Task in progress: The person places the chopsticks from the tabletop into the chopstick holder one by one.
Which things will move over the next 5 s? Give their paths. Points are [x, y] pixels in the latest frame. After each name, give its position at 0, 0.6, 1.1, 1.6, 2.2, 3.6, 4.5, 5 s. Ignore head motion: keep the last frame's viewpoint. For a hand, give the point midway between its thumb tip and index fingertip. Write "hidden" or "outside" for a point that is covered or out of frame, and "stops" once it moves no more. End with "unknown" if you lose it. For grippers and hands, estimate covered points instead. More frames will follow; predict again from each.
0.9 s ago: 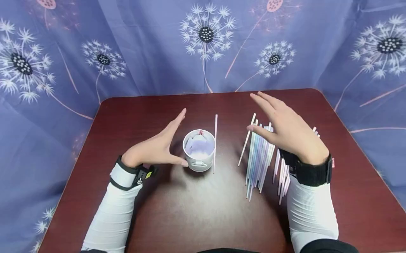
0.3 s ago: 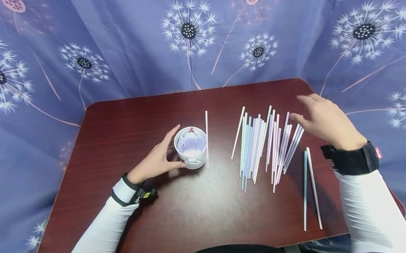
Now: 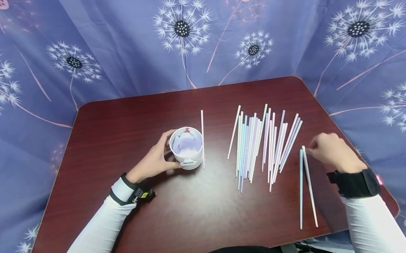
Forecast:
white bucket-shaped chopstick holder: [187, 148] [191, 148] [191, 148] [192, 149] [195, 151] stops
pale peach chopstick: [310, 186] [308, 187] [311, 186] [295, 136] [219, 105] [209, 132] stops
left hand: [183, 150] [190, 152] [191, 152] [191, 152] [196, 156] [197, 158] [197, 159] [192, 157]
right hand: [310, 151] [310, 168] [307, 165] [297, 122] [223, 105] [216, 105] [310, 119] [306, 166]

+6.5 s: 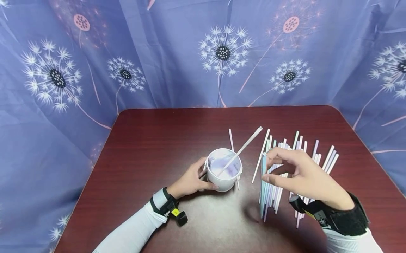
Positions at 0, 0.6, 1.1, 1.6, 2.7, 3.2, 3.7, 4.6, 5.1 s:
light blue chopstick: [263, 184] [282, 137] [247, 146] [242, 151] stops
pale green chopstick: [324, 177] [324, 177] [324, 177] [324, 177] [324, 177] [325, 179] [329, 183] [325, 151] [290, 138]
right hand: [270, 174] [285, 139] [264, 138] [268, 134] [350, 132] [342, 162] [339, 161] [331, 125] [311, 125]

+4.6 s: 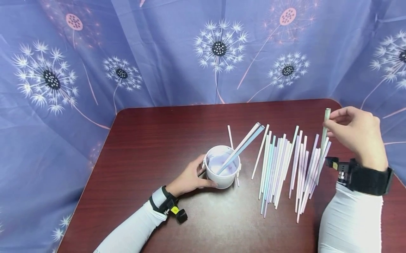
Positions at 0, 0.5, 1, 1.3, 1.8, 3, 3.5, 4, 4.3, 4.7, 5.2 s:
pale green chopstick: [323, 146] [286, 134] [277, 140] [254, 146] [242, 151] stops
lavender chopstick: [319, 171] [319, 171] [319, 171] [319, 171] [319, 171] [319, 171] [320, 170] [321, 169] [314, 155] [294, 145] [280, 148]
right hand: [330, 119] [308, 120] [300, 129] [273, 136] [263, 138] [336, 142] unknown

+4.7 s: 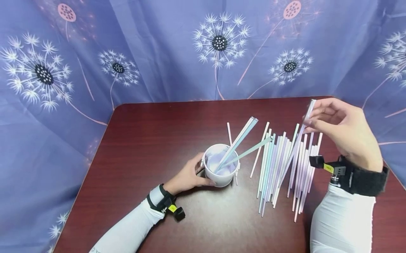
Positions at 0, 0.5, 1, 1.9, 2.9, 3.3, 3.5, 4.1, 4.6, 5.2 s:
lavender chopstick: [295, 145] [282, 151] [273, 143] [239, 146] stops
pink chopstick: [315, 163] [315, 163] [315, 163] [315, 163] [315, 163] [315, 163] [315, 163] [315, 163] [321, 157] [304, 139]
right hand: [312, 116] [304, 139] [293, 131] [260, 129] [305, 115] [338, 123] [332, 136] [326, 143] [324, 135] [306, 116]

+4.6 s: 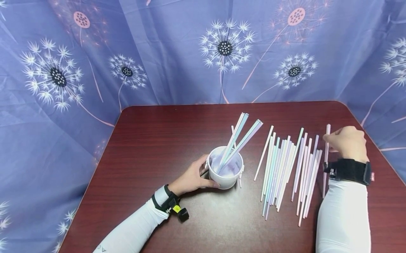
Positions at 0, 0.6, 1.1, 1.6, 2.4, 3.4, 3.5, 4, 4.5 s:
pink chopstick: [326, 161] [308, 142] [278, 138] [292, 132] [243, 149] stops
right hand: [329, 139] [311, 120] [287, 116] [312, 117] [262, 139] [309, 121] [319, 119] [331, 153] [327, 156]

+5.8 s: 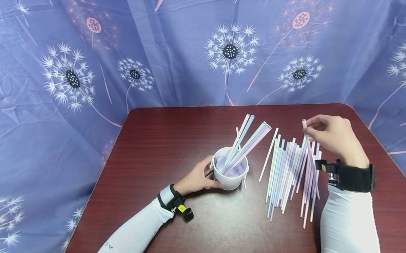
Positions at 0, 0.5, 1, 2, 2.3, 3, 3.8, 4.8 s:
pink chopstick: [311, 160] [282, 161] [277, 150] [253, 157] [250, 151] stops
pale pinkish-white chopstick: [315, 188] [315, 188] [315, 188] [315, 188] [315, 188] [315, 188] hidden [328, 182]
right hand: [307, 128] [278, 138] [302, 131] [276, 146] [272, 142] [296, 131] unknown

